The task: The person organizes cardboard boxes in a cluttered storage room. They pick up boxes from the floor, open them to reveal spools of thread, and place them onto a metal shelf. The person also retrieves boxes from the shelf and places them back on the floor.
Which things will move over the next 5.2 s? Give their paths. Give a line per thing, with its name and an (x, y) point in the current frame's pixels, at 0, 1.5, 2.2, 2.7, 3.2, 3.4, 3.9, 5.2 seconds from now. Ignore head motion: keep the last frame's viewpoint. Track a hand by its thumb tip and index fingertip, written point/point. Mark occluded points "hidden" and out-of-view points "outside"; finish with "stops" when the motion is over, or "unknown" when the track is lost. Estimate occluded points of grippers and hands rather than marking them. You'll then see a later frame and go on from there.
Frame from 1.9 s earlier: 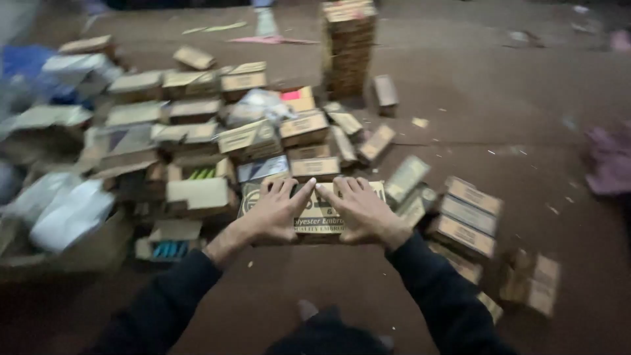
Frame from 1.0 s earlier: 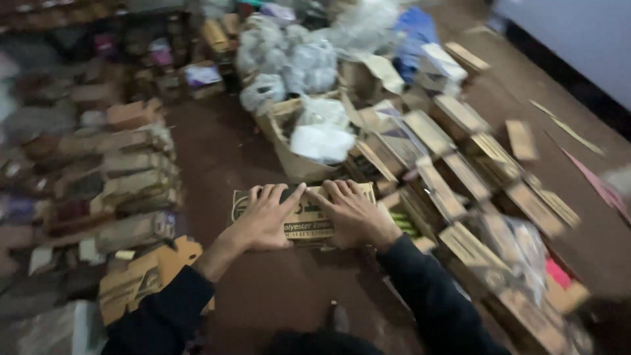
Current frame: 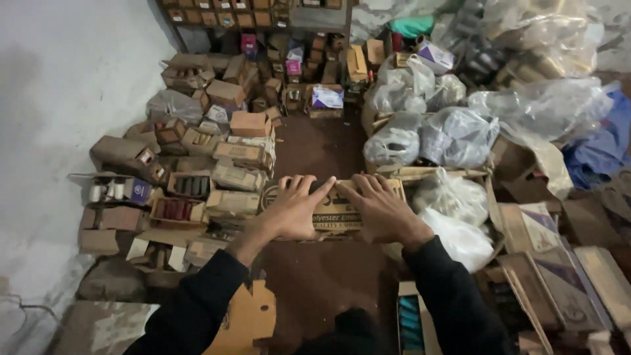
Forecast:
Al Bader cardboard thread box: (331, 208) (273, 27) outside outside outside outside outside outside
left hand: (322, 238)/(332, 178) (268, 38)/(270, 19) (276, 11)/outside (278, 3)/outside (276, 19)/(268, 5) (285, 8)/(270, 2) outside (275, 18)/(281, 8)
right hand: (352, 241)/(335, 184) (293, 44)/(288, 23) (290, 8)/outside outside outside outside (277, 1)/outside (285, 5)/(290, 5)

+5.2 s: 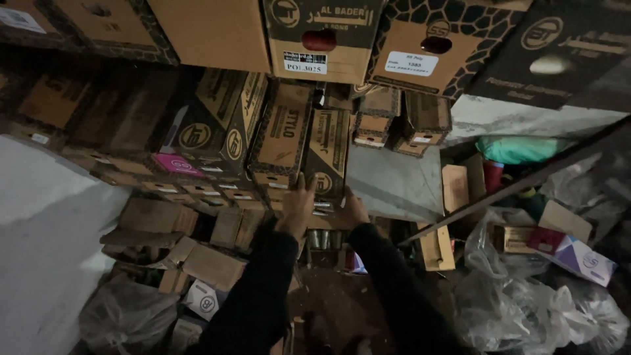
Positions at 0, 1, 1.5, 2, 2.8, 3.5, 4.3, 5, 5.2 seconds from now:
Al Bader cardboard thread box: (326, 156) (337, 164) (337, 164) hidden hidden hidden hidden hidden hidden
left hand: (305, 197)/(317, 176) (416, 280)/(415, 243) outside outside unknown
right hand: (329, 201)/(337, 187) (441, 293)/(477, 268) outside outside unknown

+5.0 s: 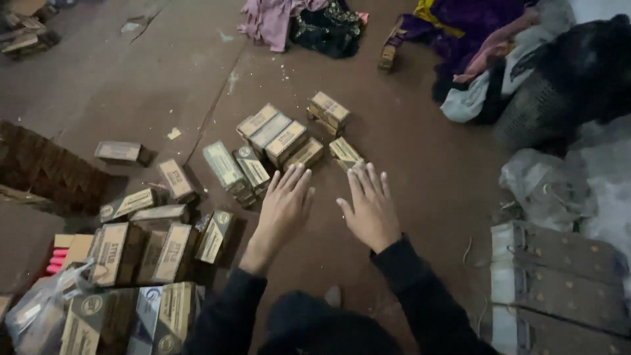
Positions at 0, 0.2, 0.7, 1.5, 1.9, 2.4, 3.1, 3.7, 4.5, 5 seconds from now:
Al Bader cardboard thread box: (347, 156) (347, 156) (347, 156) (347, 156) (347, 156) (349, 157) (349, 163) (349, 166) (349, 167) (349, 178)
left hand: (314, 193)/(310, 172) (321, 158)/(316, 135) (330, 139)/(327, 123) (341, 166)/(338, 156) (344, 169)/(342, 157) (341, 173)/(338, 163) (343, 176)/(341, 168) (346, 176)/(343, 170) (346, 186)/(341, 168) (331, 185)/(343, 174)
right hand: (337, 202)/(349, 172) (340, 166)/(352, 141) (342, 152)/(349, 133) (346, 170)/(348, 160) (348, 178)/(350, 168) (349, 173)/(354, 163) (347, 182)/(353, 170) (349, 183)/(360, 176) (356, 179)/(352, 174) (353, 185)/(348, 175)

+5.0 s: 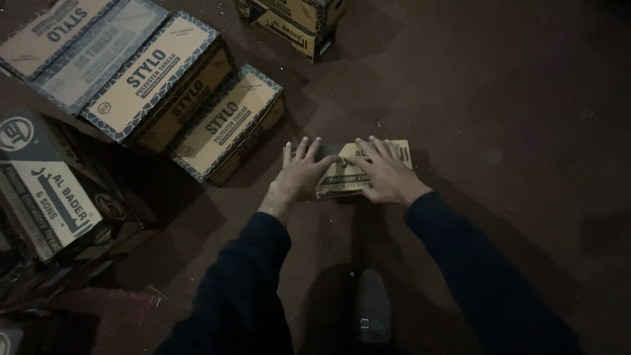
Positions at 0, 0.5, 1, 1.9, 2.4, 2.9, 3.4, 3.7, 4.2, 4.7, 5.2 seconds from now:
left hand: (309, 195)/(337, 162) (325, 198)/(331, 160) (303, 130)/(307, 108) (316, 172)/(307, 140) (288, 150)/(290, 132) (269, 158)/(281, 139) (271, 159)/(282, 141) (269, 160)/(282, 140) (267, 162)/(282, 138) stops
right hand: (367, 188)/(351, 160) (355, 194)/(343, 156) (380, 117)/(383, 94) (418, 146)/(411, 126) (385, 151)/(386, 151) (416, 155)/(411, 147) (322, 210)/(319, 187) (323, 196)/(323, 186) (320, 204)/(318, 191) (322, 189)/(321, 184) (319, 198)/(317, 194)

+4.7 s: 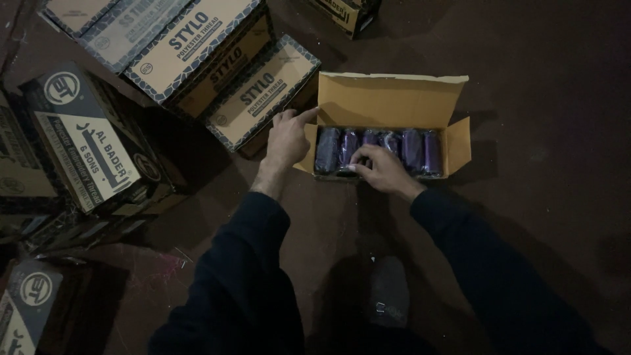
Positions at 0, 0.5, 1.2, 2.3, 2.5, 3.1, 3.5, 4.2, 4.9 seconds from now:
Al Bader cardboard thread box: (380, 149) (379, 150) (378, 149) (388, 143) (389, 143) (397, 146) (394, 149) (379, 149) (380, 148)
left hand: (300, 137)/(317, 112) (297, 136)/(316, 113) (298, 138)/(316, 112) (336, 130)/(316, 90) (330, 133)/(311, 88) (364, 108)/(356, 92) (366, 147)/(364, 127) (353, 175)/(355, 161) (357, 158)/(385, 124)
right hand: (353, 169)/(352, 164) (349, 177)/(347, 173) (346, 175)/(334, 143) (369, 132)/(370, 115) (390, 153)/(382, 136) (420, 146)/(434, 122) (404, 164)/(408, 166) (393, 176)/(400, 166) (385, 182)/(382, 131)

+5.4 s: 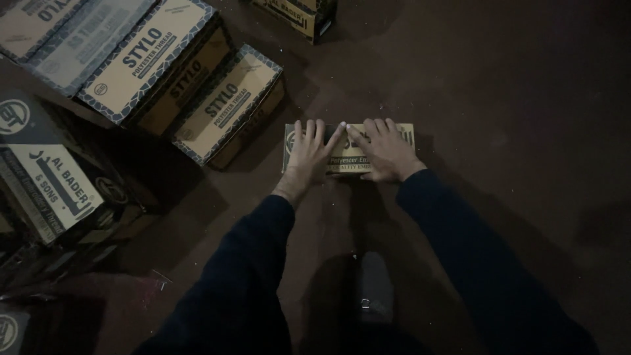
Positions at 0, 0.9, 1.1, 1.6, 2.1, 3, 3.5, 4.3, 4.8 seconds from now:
Al Bader cardboard thread box: (349, 150) (345, 153) (346, 153) (350, 125) hidden hidden hidden hidden hidden
left hand: (330, 157)/(346, 121) (322, 183)/(340, 125) (323, 181)/(341, 124) (319, 175)/(334, 86) unknown
right hand: (362, 178)/(348, 129) (357, 184)/(343, 129) (356, 185)/(344, 131) (373, 170)/(343, 90) unknown

